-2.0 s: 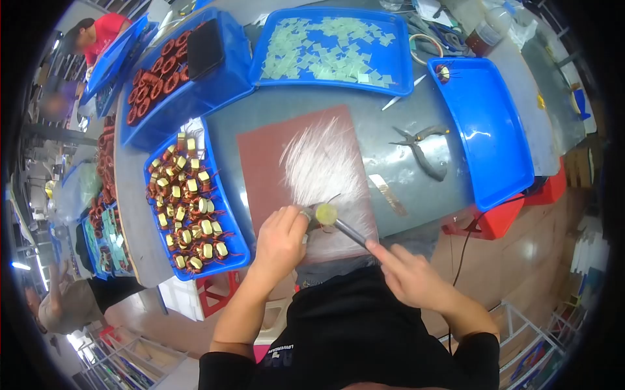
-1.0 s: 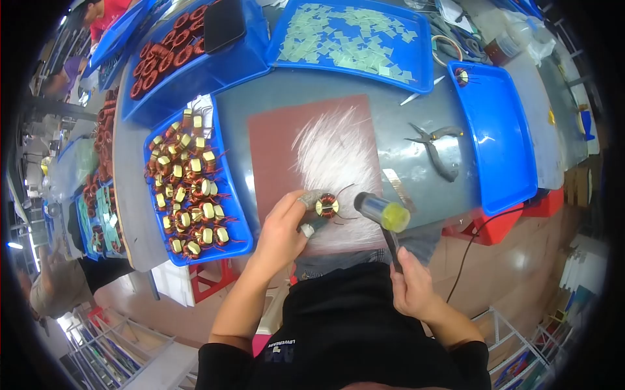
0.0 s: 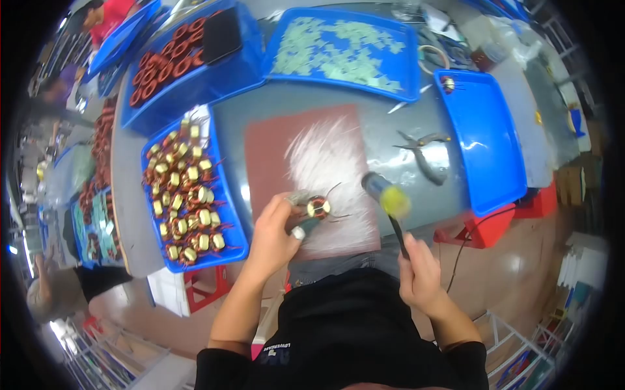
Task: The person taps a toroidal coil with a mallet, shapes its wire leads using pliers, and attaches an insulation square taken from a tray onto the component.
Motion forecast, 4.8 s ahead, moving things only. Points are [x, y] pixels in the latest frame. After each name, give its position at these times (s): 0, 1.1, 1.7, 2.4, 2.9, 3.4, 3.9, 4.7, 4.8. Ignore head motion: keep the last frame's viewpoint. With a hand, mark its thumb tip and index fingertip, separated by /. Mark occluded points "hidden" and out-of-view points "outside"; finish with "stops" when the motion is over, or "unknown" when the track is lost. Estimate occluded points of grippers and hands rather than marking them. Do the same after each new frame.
mallet with yellow head: [397, 229] [459, 167] [468, 164] [463, 176] stops
dark needle-nose pliers: [424, 151] [424, 151] [424, 151] [418, 157] [420, 162] [358, 213] [359, 224] stops
copper toroidal coil with yellow core: [318, 208] [315, 218] [313, 219] [302, 204] [302, 207] [301, 212] [308, 220] stops
left hand: [301, 221]/[301, 199] [314, 226]/[304, 217] [314, 226]/[303, 215] [309, 219]/[310, 196] [314, 225]/[310, 194] [317, 219]/[307, 197] [323, 224]/[315, 207] stops
right hand: [400, 259]/[402, 233] [444, 208]/[453, 182] [451, 196]/[460, 175] [413, 169]/[421, 139] [413, 171]/[415, 152] [359, 226]/[360, 204] [354, 231]/[355, 216] [358, 234]/[350, 217] [357, 234]/[350, 216]

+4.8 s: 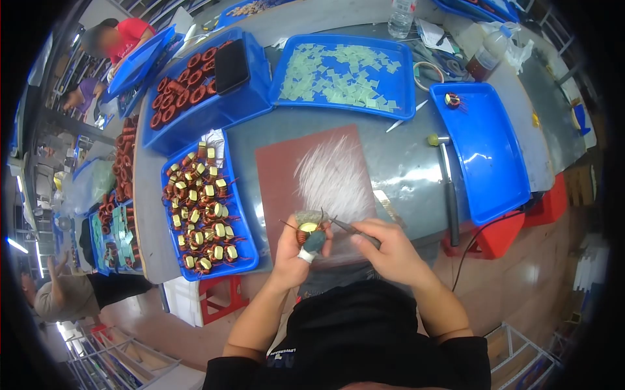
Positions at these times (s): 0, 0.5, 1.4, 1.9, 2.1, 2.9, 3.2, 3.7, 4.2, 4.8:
dark needle-nose pliers: [359, 233] [362, 231] [345, 230] [366, 240] [364, 226] [364, 238] [371, 229] [364, 220] [341, 223] [358, 234]
copper toroidal coil with yellow core: [309, 232] [311, 232] [316, 206] [301, 208] [312, 228] [319, 230] [320, 237] [320, 221] [309, 199] [294, 196]
left hand: [323, 236]/[319, 220] [321, 232]/[320, 218] [316, 200]/[320, 193] [302, 203]/[300, 191] [325, 229]/[313, 206] [328, 234]/[326, 213] [330, 238]/[332, 226] [324, 219]/[333, 206] [304, 192]/[306, 176] [304, 193]/[296, 181]
right hand: [354, 244]/[349, 228] [360, 240]/[357, 224] [347, 246]/[354, 226] [364, 249]/[367, 228] [368, 238]/[367, 214] [358, 249]/[352, 233] [365, 241]/[359, 225] [360, 233]/[361, 216] [342, 234]/[348, 217] [355, 243]/[359, 221]

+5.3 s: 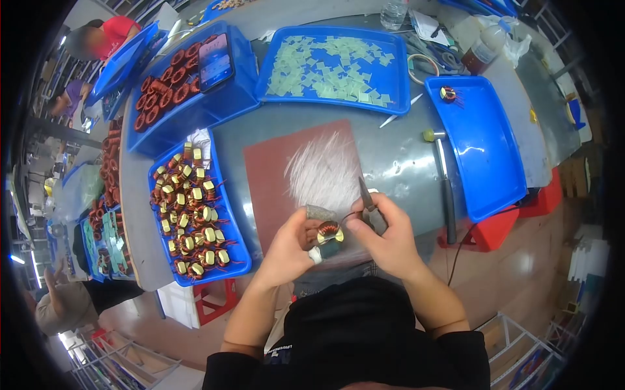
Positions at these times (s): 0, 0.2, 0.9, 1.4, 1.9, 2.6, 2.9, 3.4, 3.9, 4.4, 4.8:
dark needle-nose pliers: [371, 209] [377, 210] [361, 256] [355, 239] [359, 246] [357, 242] [351, 237] [350, 240] [350, 245] [361, 246] [354, 244]
copper toroidal coil with yellow core: [329, 233] [334, 236] [321, 224] [316, 223] [316, 233] [319, 245] [313, 243] [310, 227] [309, 227] [309, 235] [321, 257]
left hand: [334, 252]/[326, 215] [336, 259]/[335, 222] [327, 237]/[325, 203] [325, 232]/[326, 210] [327, 244]/[325, 215] [324, 255]/[331, 239] [326, 254]/[330, 236] [303, 225]/[313, 211] [306, 225]/[310, 207] [323, 245]/[317, 220] [328, 269]/[333, 253]
right hand: [352, 223]/[354, 209] [360, 224]/[361, 214] [345, 257]/[343, 253] [357, 249]/[358, 231] [359, 257]/[355, 241] [357, 250]/[352, 231] [347, 249]/[339, 231] [349, 250]/[348, 229] [346, 255]/[343, 236] [357, 253]/[356, 230] [355, 254]/[347, 233]

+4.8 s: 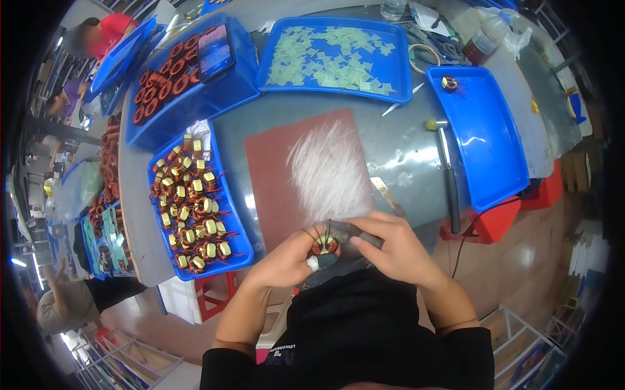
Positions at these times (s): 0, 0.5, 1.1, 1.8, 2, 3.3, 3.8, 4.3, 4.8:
dark needle-nose pliers: [358, 233] [353, 216] [363, 216] [366, 241] [364, 240] [360, 241] [377, 219] [367, 204] [368, 250]
copper toroidal coil with yellow core: [325, 247] [332, 248] [322, 228] [315, 234] [316, 235] [318, 230] [326, 230] [329, 235] [325, 244]
left hand: [332, 259]/[337, 242] [339, 259]/[349, 244] [335, 240]/[328, 214] [327, 240]/[326, 224] [328, 239]/[326, 222] [325, 229]/[330, 229] [335, 237]/[336, 220] [339, 242]/[342, 226] [334, 252]/[339, 230]
right hand: [360, 243]/[352, 222] [340, 236]/[335, 222] [352, 226]/[350, 209] [360, 252]/[353, 243] [359, 251]/[351, 242] [355, 251]/[349, 237] [356, 240]/[362, 211] [351, 224]/[354, 214] [363, 263]/[354, 260]

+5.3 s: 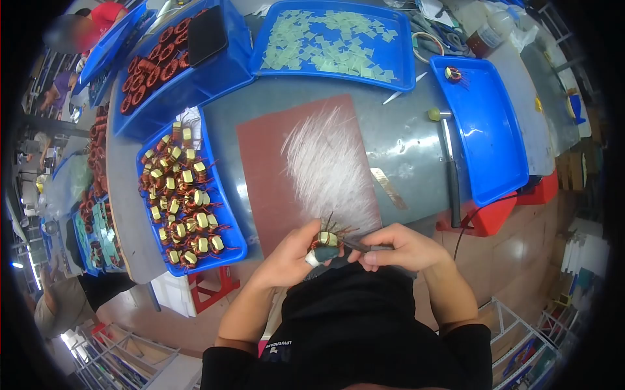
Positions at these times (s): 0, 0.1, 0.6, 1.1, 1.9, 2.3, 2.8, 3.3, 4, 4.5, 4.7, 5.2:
dark needle-nose pliers: [367, 249] [367, 248] [372, 238] [372, 204] [365, 256] [373, 251] [370, 257] [358, 237] [374, 206] [373, 257] [371, 257] [367, 252]
left hand: [336, 249]/[334, 244] [337, 250]/[336, 244] [334, 237]/[338, 226] [344, 243]/[348, 224] [338, 258]/[344, 237] [330, 247]/[340, 233] [336, 254]/[340, 250] [334, 237]/[341, 236] [342, 252]/[347, 241] [333, 260]/[333, 249] stops
right hand: [364, 259]/[353, 260] [364, 260]/[354, 261] [363, 245]/[368, 224] [349, 224]/[354, 214] [359, 268]/[349, 268] [367, 261]/[359, 254] [364, 269]/[355, 264] [357, 245]/[362, 230] [353, 228]/[360, 218] [368, 270]/[361, 262] [365, 273]/[358, 265] [361, 265]/[359, 255]

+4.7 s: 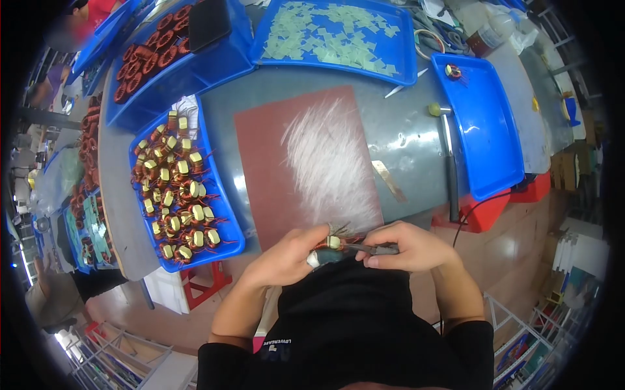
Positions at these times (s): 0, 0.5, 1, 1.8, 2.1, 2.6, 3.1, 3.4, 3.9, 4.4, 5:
dark needle-nose pliers: [374, 250] [370, 245] [370, 214] [365, 199] [360, 200] [375, 189] [388, 210] [450, 178] [499, 145] [499, 133] [479, 83]
copper toroidal coil with yellow core: [333, 244] [334, 239] [335, 233] [334, 238] [333, 240] [331, 220] [351, 218] [418, 181] [489, 138] [488, 130] [468, 87]
copper toroidal coil with yellow core: [452, 71] [452, 71] [452, 71] [452, 71] [452, 71] [452, 71] [452, 71] [452, 71] [455, 76] [437, 71] [417, 65]
left hand: [333, 256]/[332, 244] [332, 251]/[336, 241] [342, 247]/[339, 232] [340, 248]/[347, 237] [340, 248]/[349, 234] [344, 230]/[347, 208] [359, 223]/[353, 189] [378, 228]/[373, 199] [473, 102]/[496, 88] [455, 75]/[466, 76] [442, 72]/[446, 64]
right hand: [369, 265]/[361, 257] [364, 258]/[362, 248] [348, 231]/[363, 205] [349, 225]/[355, 216] [345, 223]/[352, 215] [350, 213]/[359, 194] [366, 224]/[368, 205] [430, 182]/[434, 175] [485, 139]/[495, 140] [491, 127]/[492, 131] [468, 79]/[475, 83]

